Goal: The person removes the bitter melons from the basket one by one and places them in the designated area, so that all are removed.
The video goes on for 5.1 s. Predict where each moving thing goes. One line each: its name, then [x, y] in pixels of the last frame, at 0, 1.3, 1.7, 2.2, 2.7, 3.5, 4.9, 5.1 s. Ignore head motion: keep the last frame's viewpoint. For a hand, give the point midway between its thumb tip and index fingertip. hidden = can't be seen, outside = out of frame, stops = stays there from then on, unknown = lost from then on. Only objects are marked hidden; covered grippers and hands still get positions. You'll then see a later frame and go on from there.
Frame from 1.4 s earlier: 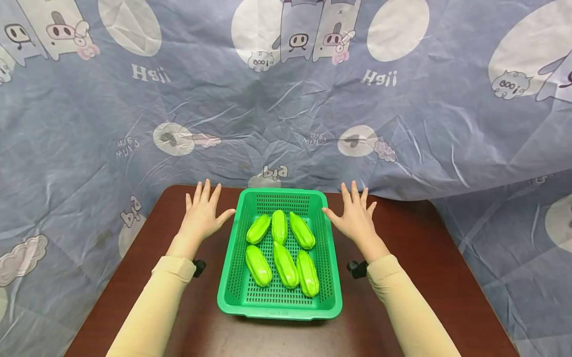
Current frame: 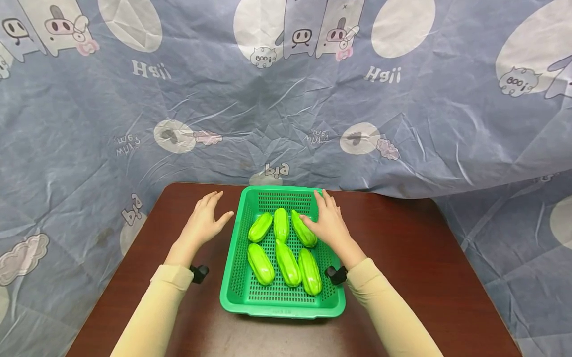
green bitter melon: [303, 230] [303, 230] [303, 230] [299, 222] [299, 223] [299, 218] [346, 201] [350, 207]
left hand: [233, 203] [238, 221] [241, 225] [242, 231] stops
right hand: [315, 203] [302, 217] [303, 222] [304, 224] [306, 227] [306, 220] [355, 204] [360, 209]

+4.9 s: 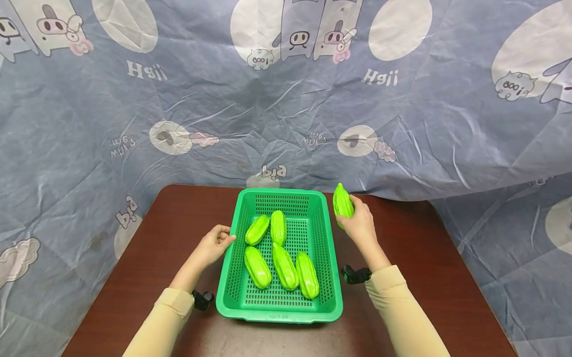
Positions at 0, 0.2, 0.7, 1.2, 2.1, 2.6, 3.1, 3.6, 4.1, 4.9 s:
green bitter melon: [343, 204] [348, 210] [351, 226] [351, 235] stops
right hand: [352, 206] [357, 211] [360, 227] [360, 236] [358, 237] [366, 219] [350, 198] [322, 193] [297, 202] [283, 216]

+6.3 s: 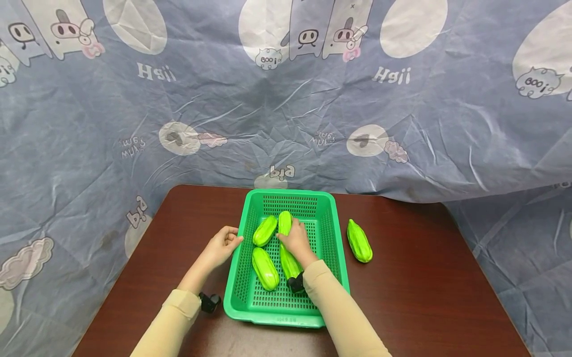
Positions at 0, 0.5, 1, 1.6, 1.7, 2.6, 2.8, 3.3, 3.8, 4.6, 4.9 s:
green bitter melon: [284, 225] [287, 220] [290, 208] [314, 194] [320, 191] [373, 196] [379, 200] [385, 218] [384, 231] [381, 241] [381, 241]
right hand: [291, 225] [294, 219] [298, 207] [322, 194] [328, 192] [382, 195] [388, 200] [396, 217] [394, 230] [390, 240] [391, 240]

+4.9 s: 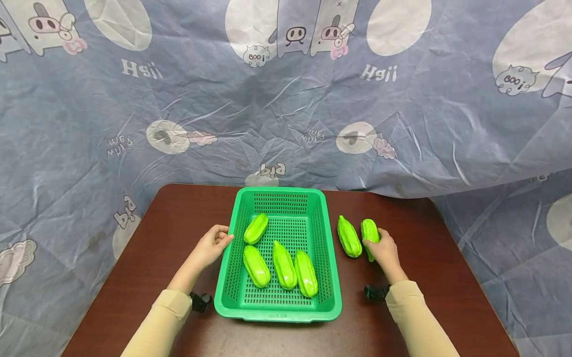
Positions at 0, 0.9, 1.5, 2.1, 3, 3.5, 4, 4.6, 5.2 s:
right hand: [380, 236] [383, 202] [353, 186] [320, 202] [303, 231] [303, 241] [305, 248] [306, 260] [308, 251]

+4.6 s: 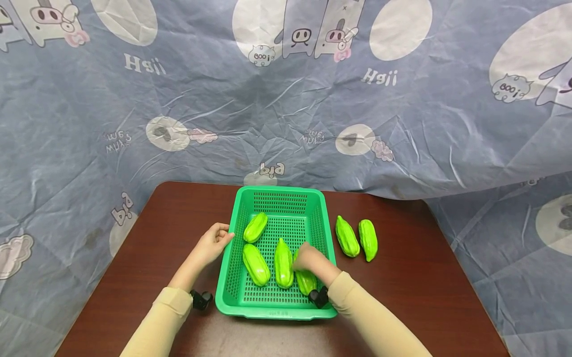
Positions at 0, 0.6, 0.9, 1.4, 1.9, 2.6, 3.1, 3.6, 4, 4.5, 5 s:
green bitter melon: [305, 276] [304, 269] [305, 254] [318, 231] [342, 218] [383, 230] [389, 238] [387, 242] [387, 244] [380, 245] [377, 245]
right hand: [306, 259] [307, 250] [307, 240] [322, 216] [347, 205] [390, 217] [397, 229] [395, 233] [396, 234] [389, 236] [384, 236]

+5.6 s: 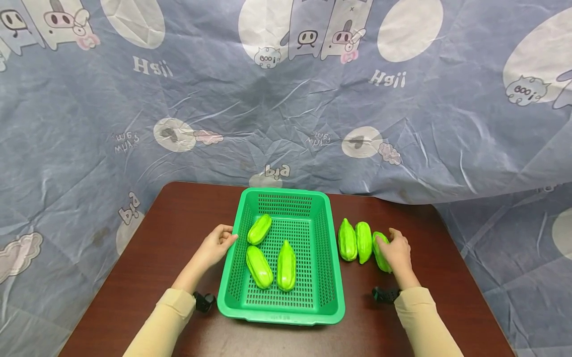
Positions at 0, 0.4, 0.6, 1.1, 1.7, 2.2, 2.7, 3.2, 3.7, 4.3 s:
right hand: [391, 234] [384, 215] [377, 209] [347, 199] [310, 212] [294, 228] [290, 240] [290, 250] stops

